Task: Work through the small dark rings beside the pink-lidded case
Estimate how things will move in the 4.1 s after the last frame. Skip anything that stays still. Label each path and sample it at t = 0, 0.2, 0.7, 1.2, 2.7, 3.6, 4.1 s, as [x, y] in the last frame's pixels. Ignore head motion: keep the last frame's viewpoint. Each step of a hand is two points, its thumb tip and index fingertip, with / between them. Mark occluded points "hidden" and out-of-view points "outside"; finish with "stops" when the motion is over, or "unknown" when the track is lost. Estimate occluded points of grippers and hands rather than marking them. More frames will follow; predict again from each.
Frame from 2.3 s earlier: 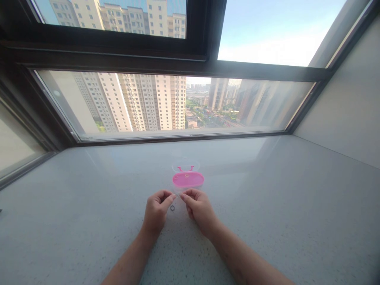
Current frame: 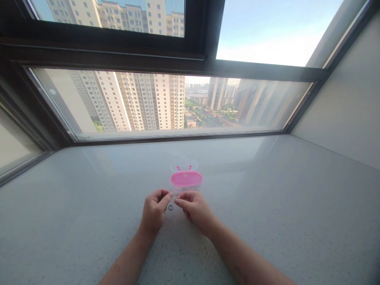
right hand: [176, 200]/[177, 204] [176, 200]/[177, 205] [177, 198]/[178, 203] [180, 194]/[181, 199] [181, 192]/[182, 198] [177, 196]/[177, 202] [176, 199]/[177, 204]

